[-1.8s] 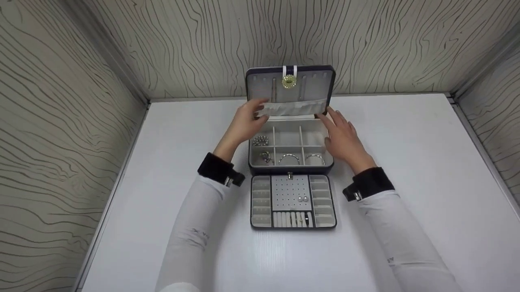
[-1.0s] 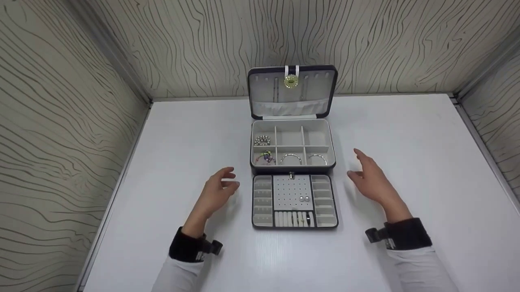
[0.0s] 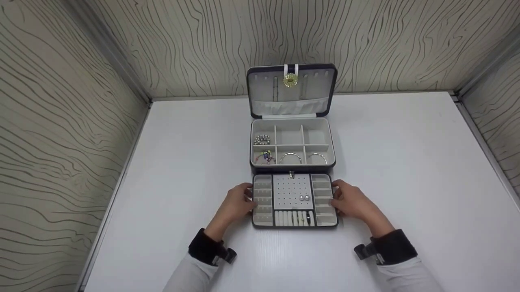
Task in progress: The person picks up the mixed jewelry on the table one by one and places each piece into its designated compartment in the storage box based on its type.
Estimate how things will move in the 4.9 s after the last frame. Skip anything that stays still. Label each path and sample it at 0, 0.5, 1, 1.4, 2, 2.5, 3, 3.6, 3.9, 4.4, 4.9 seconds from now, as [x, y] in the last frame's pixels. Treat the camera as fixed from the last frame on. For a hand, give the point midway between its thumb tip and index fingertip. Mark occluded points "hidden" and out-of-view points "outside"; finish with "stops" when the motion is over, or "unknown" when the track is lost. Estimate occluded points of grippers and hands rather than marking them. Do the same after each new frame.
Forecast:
gray compartmented jewelry tray: [294, 200] [294, 200] [296, 207] [296, 200] [296, 159] [295, 141] [293, 138] [292, 140] stops
left hand: [261, 202] [261, 202] [262, 207] [260, 200] [260, 161] [261, 143] [262, 141] [261, 144] stops
right hand: [337, 200] [337, 200] [338, 206] [340, 200] [343, 160] [338, 144] [335, 140] [333, 146] stops

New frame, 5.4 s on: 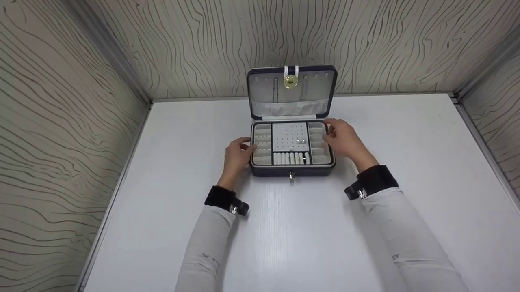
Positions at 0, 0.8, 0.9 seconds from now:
right hand: [330, 134] [334, 90] unknown

